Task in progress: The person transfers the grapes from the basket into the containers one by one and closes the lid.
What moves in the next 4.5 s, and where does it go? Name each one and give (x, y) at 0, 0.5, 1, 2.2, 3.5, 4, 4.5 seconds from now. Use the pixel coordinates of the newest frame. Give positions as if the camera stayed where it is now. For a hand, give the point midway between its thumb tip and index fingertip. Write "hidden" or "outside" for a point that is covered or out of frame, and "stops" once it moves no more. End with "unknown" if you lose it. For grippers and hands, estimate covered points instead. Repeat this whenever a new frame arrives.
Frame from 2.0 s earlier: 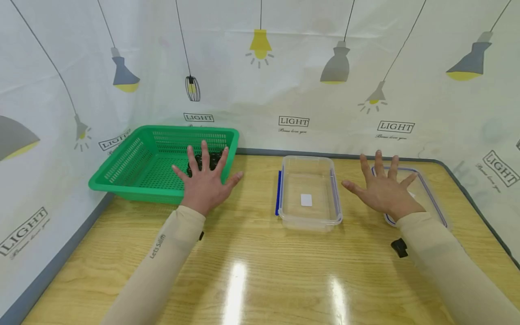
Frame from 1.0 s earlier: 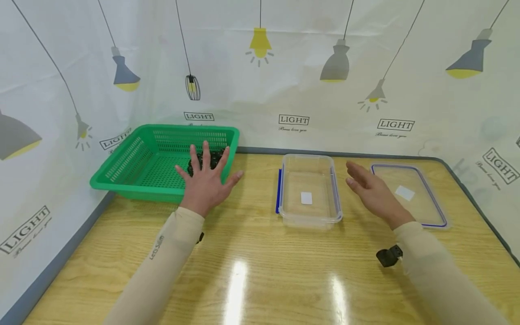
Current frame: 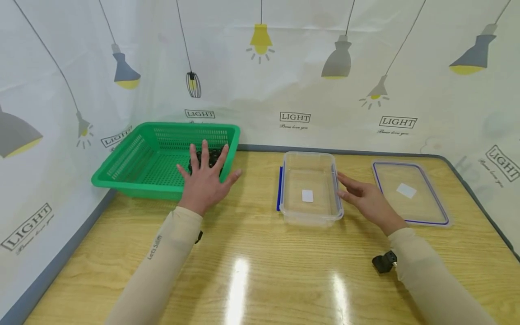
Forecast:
bunch of black grapes: (209, 160) (209, 160) (209, 160) (215, 161) (207, 152) (226, 141) (286, 138)
left hand: (236, 159) (226, 153) (219, 165) (221, 167) (211, 141) (231, 123) (286, 129)

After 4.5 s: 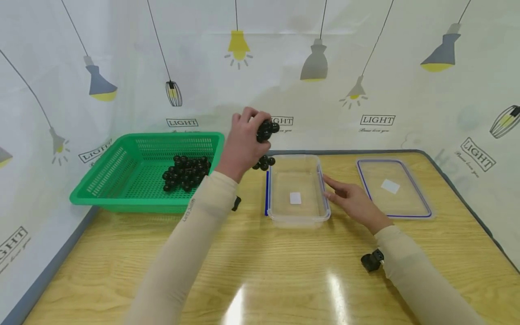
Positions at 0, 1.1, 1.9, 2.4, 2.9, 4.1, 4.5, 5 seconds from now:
bunch of black grapes: (264, 143) (298, 168) (301, 171) (304, 174) (305, 173) (306, 178) stops
left hand: (268, 133) (304, 162) (307, 172) (308, 175) (309, 171) (309, 175) (310, 174) (313, 173)

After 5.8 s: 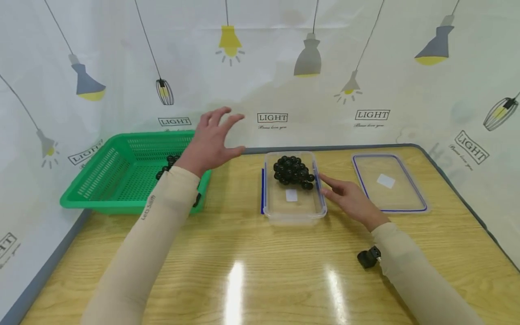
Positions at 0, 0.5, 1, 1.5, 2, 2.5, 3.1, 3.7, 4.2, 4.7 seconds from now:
bunch of black grapes: (168, 166) (168, 166) (168, 166) (197, 168) (196, 169) (195, 170) (193, 170) (195, 171) (192, 168) (182, 149)
left hand: (246, 135) (186, 155) (190, 168) (195, 174) (194, 175) (195, 173) (194, 173) (193, 173) (193, 171) (182, 155)

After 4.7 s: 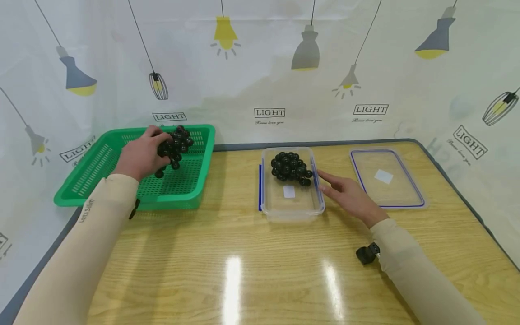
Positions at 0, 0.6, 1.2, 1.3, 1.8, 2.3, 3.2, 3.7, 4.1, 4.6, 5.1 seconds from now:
bunch of black grapes: (173, 148) (202, 139) (257, 153) (261, 154) (280, 163) (294, 172) (304, 188) (302, 191) stops
left hand: (177, 151) (202, 144) (252, 158) (256, 159) (272, 169) (285, 176) (293, 188) (295, 195) (295, 196) (293, 198) (292, 199)

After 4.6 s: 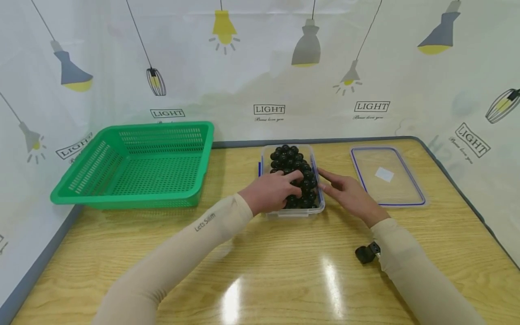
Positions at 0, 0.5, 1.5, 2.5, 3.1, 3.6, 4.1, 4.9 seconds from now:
left hand: (293, 196) (292, 197) (292, 198) (311, 145) (345, 147) (349, 162) (357, 163) (357, 164)

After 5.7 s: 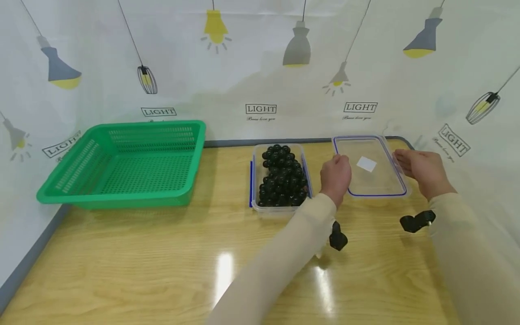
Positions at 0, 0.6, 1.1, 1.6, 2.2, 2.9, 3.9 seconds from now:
clear plastic lid with blue seal: (368, 165) (328, 151) (293, 159) (282, 166) (280, 168) (283, 148) (287, 127)
left hand: (340, 162) (294, 150) (262, 151) (248, 163) (246, 166) (248, 144) (248, 138)
right hand: (390, 150) (358, 136) (324, 141) (313, 149) (311, 152) (323, 132) (326, 127)

